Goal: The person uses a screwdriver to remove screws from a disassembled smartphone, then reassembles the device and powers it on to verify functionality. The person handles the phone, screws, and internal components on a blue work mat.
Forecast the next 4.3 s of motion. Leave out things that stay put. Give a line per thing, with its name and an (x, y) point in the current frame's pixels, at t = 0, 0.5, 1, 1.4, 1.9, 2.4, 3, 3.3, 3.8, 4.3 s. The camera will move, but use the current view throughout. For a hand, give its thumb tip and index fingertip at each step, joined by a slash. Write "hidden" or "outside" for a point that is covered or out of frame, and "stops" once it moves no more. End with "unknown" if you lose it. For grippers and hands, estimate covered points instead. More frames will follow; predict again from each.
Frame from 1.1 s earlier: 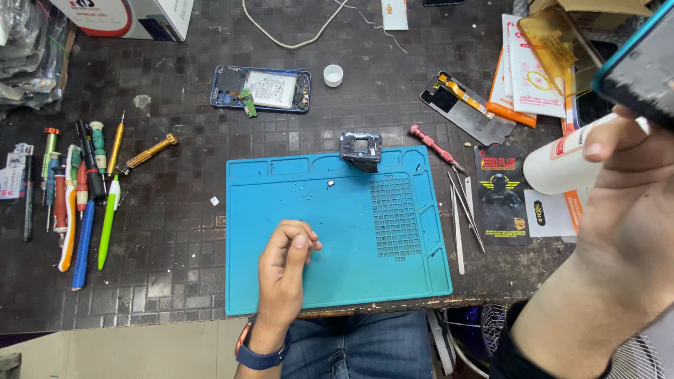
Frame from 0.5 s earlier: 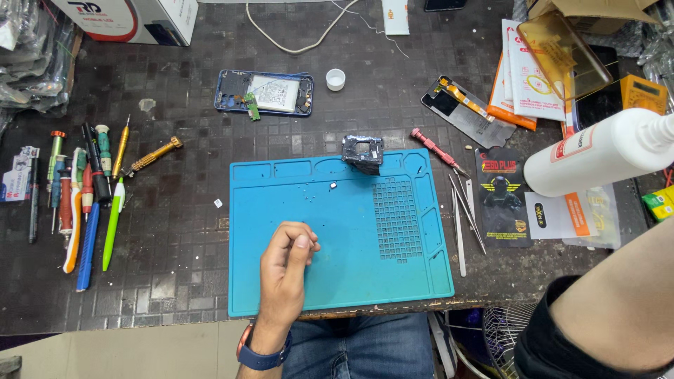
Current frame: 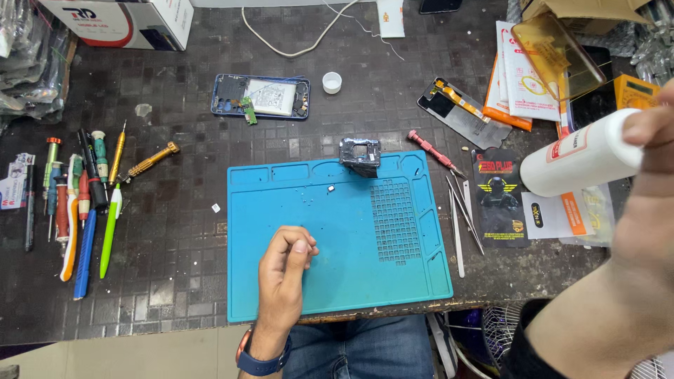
right hand: outside/(670, 119) (409, 299)/(413, 294) (389, 316)/(394, 314) (385, 309)/(392, 310) (539, 277)/(558, 276) (606, 260)/(653, 252) (606, 263)/(657, 259) (606, 262)/(656, 261) (639, 276)/outside (498, 80)/(529, 57)

